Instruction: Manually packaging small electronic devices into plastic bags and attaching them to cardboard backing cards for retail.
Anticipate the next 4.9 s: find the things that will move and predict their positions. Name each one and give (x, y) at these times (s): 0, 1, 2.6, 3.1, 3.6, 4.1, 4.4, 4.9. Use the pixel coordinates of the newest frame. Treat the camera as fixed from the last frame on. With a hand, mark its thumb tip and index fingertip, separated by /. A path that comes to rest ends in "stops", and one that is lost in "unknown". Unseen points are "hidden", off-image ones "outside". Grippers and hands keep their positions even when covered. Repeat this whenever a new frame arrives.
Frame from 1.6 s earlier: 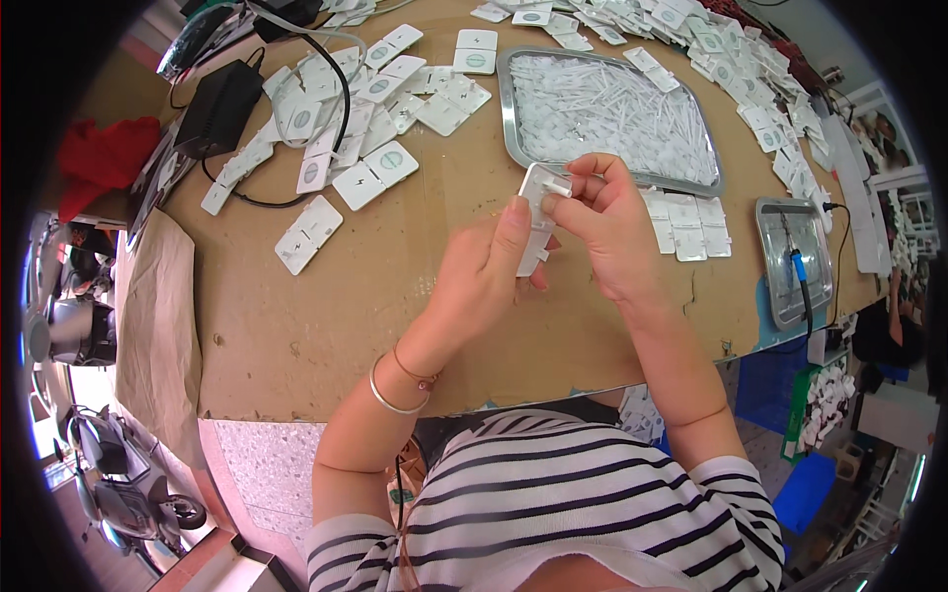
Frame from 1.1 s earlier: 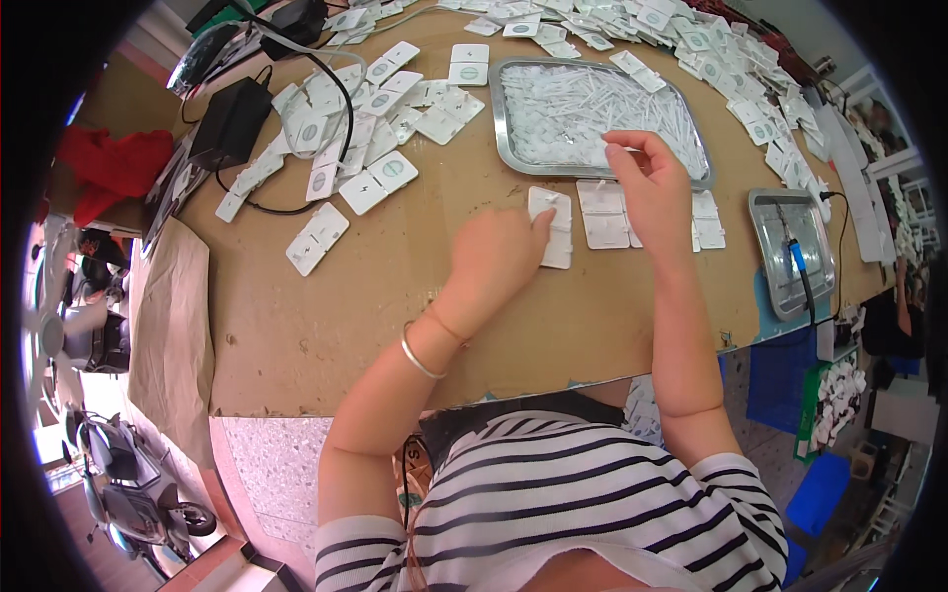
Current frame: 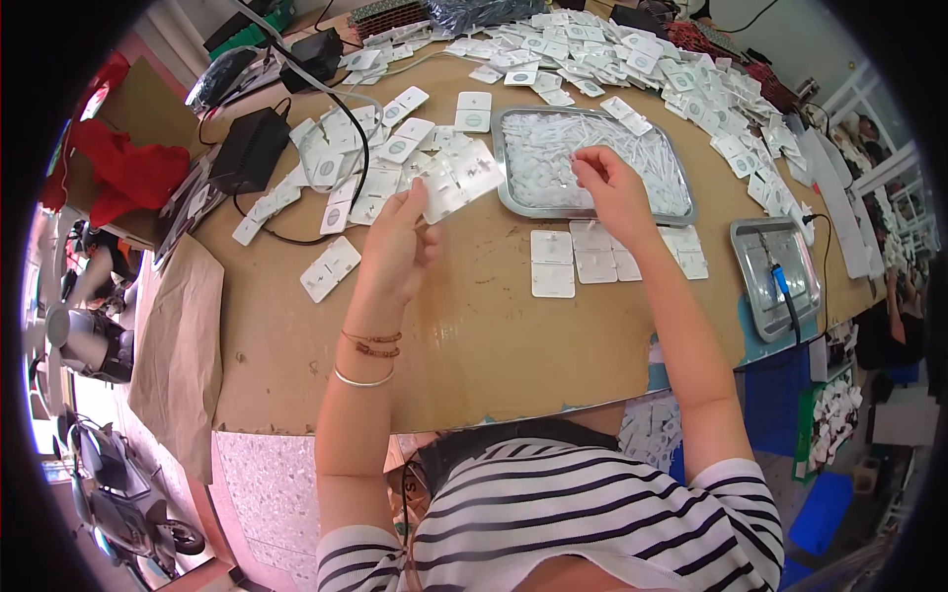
white hinged plastic card: (458, 181) (497, 223) (443, 217) (471, 230) (483, 241) (492, 244) (501, 258) (501, 266)
left hand: (427, 185)/(435, 198) (500, 232)/(495, 216) (446, 209)/(450, 211) (465, 217)/(513, 230) (482, 227)/(527, 254) (491, 233)/(504, 263) (510, 250)/(484, 271) (463, 172)/(456, 165)
right hand: (576, 169)/(573, 162) (528, 232)/(523, 221) (555, 166)/(555, 159) (532, 227)/(526, 217) (519, 231)/(529, 223) (524, 229)/(530, 215) (561, 201)/(556, 196) (578, 144)/(581, 133)

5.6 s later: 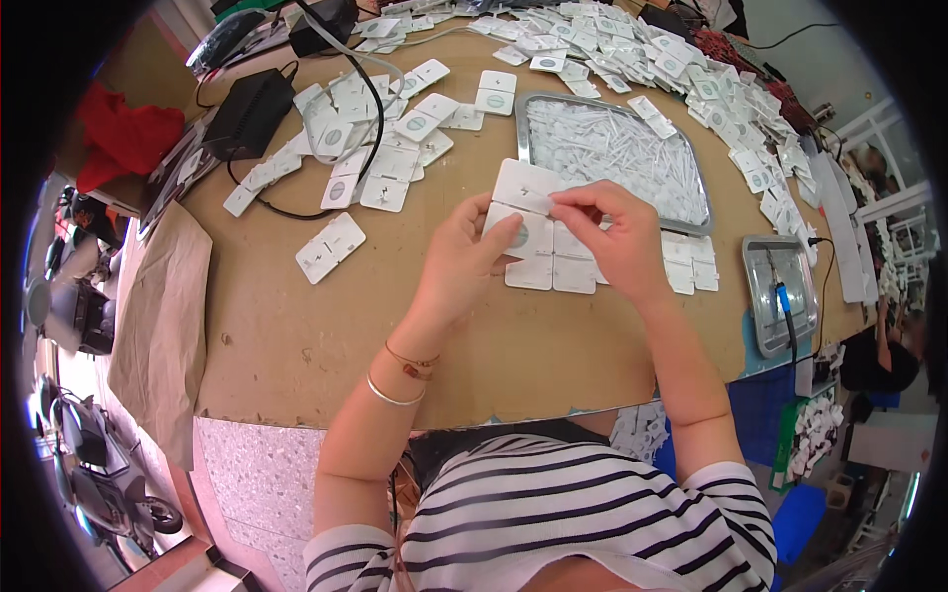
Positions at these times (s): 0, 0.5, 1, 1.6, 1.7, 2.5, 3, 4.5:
white hinged plastic card: (521, 207) (523, 213) (474, 199) (483, 209) (487, 210) (512, 234) (519, 243) (483, 259)
left hand: (514, 214)/(510, 201) (510, 212)/(516, 211) (466, 193)/(474, 201) (485, 197)/(511, 215) (479, 192)/(515, 214) (490, 199)/(533, 265) (510, 212)/(535, 238) (409, 178)/(378, 158)
right hand: (566, 209)/(561, 193) (550, 221)/(560, 217) (576, 158)/(580, 151) (580, 178)/(569, 170) (576, 187)/(565, 176) (531, 221)/(563, 188) (537, 222)/(560, 192) (596, 161)/(604, 148)

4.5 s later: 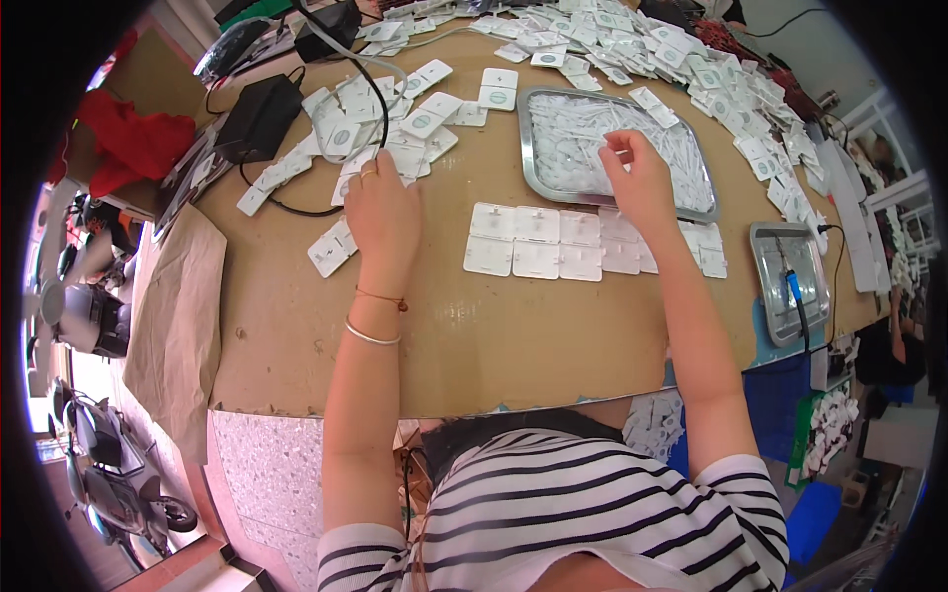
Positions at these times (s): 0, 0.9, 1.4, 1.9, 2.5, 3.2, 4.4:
white hinged plastic card: (388, 175) (458, 179) (488, 184) (515, 198) (519, 203) (466, 183) (505, 202)
left hand: (419, 174)/(389, 156) (460, 181)/(461, 178) (485, 193)/(485, 181) (527, 210)/(519, 188) (504, 197)/(524, 199) (452, 174)/(472, 180) (483, 180)/(537, 206)
right hand: (601, 153)/(609, 140) (595, 137)/(598, 136) (566, 189)/(566, 181) (548, 217)/(547, 210) (543, 208)/(555, 205) (579, 141)/(583, 142) (540, 198)/(541, 193)

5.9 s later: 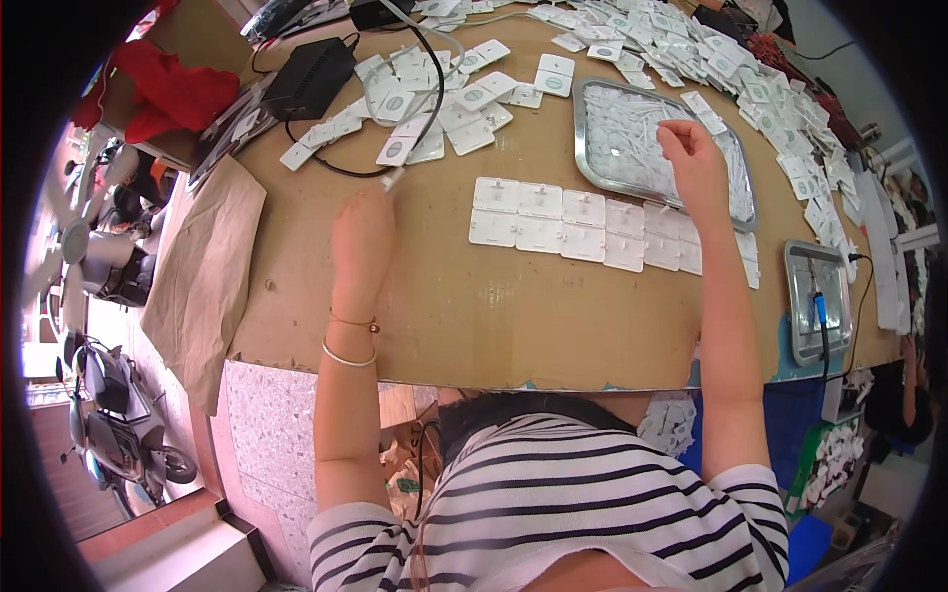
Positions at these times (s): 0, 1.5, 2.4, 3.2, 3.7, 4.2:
white hinged plastic card: (385, 185) (574, 174) (561, 175) (298, 207) (360, 207) (522, 194)
small white plastic square piece: hidden (413, 227) (413, 227) (413, 227) (438, 189) (546, 176)
left hand: (401, 194)/(378, 191) (569, 174)/(580, 187) (565, 177)/(582, 183) (295, 203)/(297, 180) (364, 202)/(365, 179) (534, 206)/(530, 189)
right hand: (662, 132)/(660, 125) (605, 197)/(603, 185) (601, 187)/(593, 189) (436, 233)/(430, 212) (453, 189)/(455, 188) (553, 184)/(557, 177)

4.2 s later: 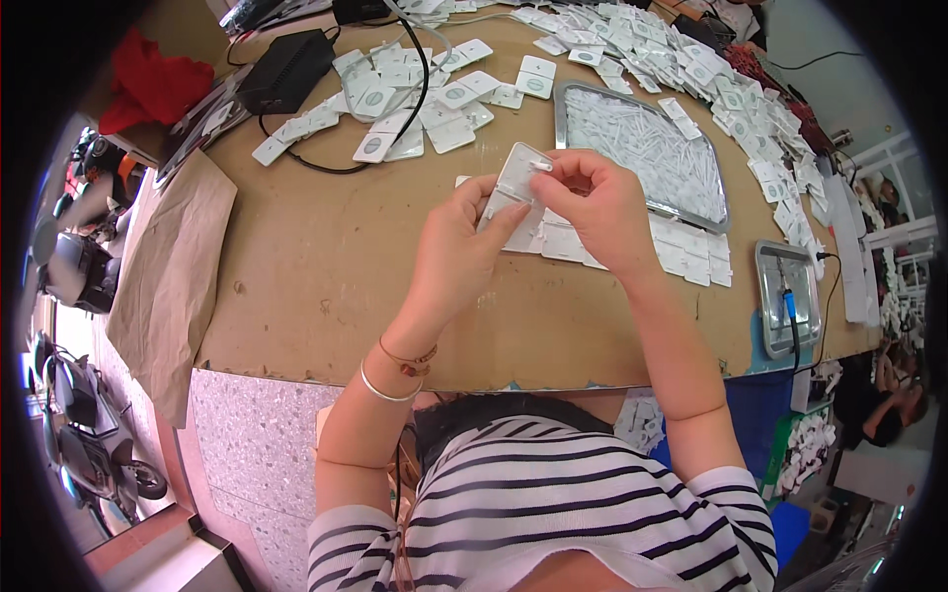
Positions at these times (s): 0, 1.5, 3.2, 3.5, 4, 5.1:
white hinged plastic card: (514, 192) (443, 199) stops
white hinged plastic card: (447, 129) (464, 117) (536, 162) (524, 156) (560, 188) (582, 209)
left hand: (519, 205)/(513, 189) (478, 131)/(437, 123) (523, 154)/(524, 157) (508, 145)/(515, 154) (552, 166)/(589, 187) (559, 171)/(599, 231)
right hand: (538, 184)/(540, 177) (642, 143)/(645, 137) (614, 141)/(617, 144) (623, 151)/(627, 148) (649, 215)/(663, 209) (596, 197)/(594, 197)

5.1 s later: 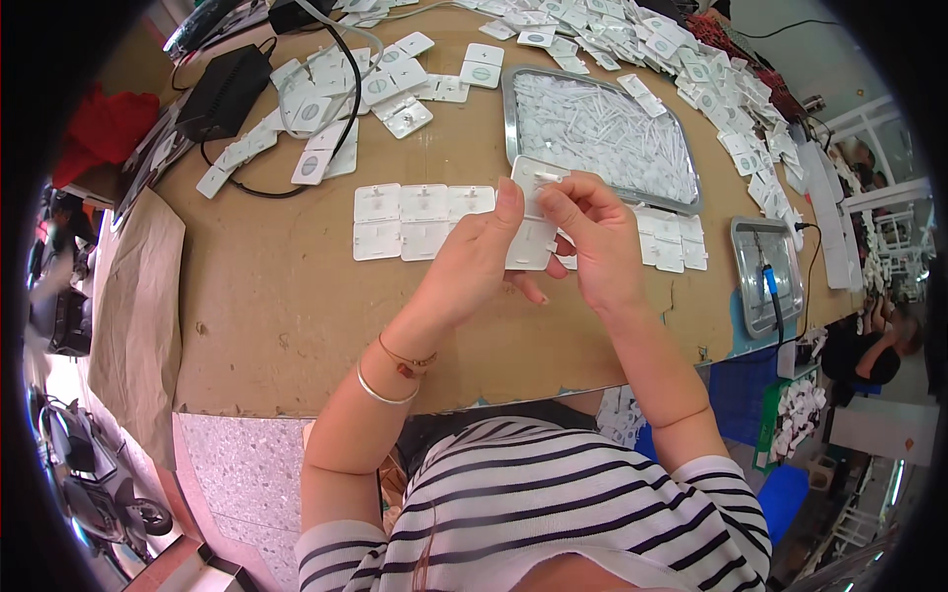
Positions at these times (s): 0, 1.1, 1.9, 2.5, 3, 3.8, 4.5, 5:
white hinged plastic card: (535, 213) (356, 225) (334, 243) stops
white hinged plastic card: (317, 157) (317, 157) (299, 172) (482, 176) (490, 179) (534, 205) (463, 168) (466, 170)
left hand: (504, 174)/(558, 230) (352, 216)/(355, 243) (311, 164)/(282, 150) (477, 170)/(467, 161) (491, 180)/(475, 168) (516, 198)/(519, 195) (444, 157)/(462, 162) (447, 157)/(465, 164)
right hand: (551, 195)/(549, 195) (504, 249)/(498, 220) (588, 125)/(586, 113) (575, 124)/(577, 119) (581, 130)/(580, 120) (534, 214)/(549, 216) (539, 142)/(544, 132) (537, 139)/(541, 127)

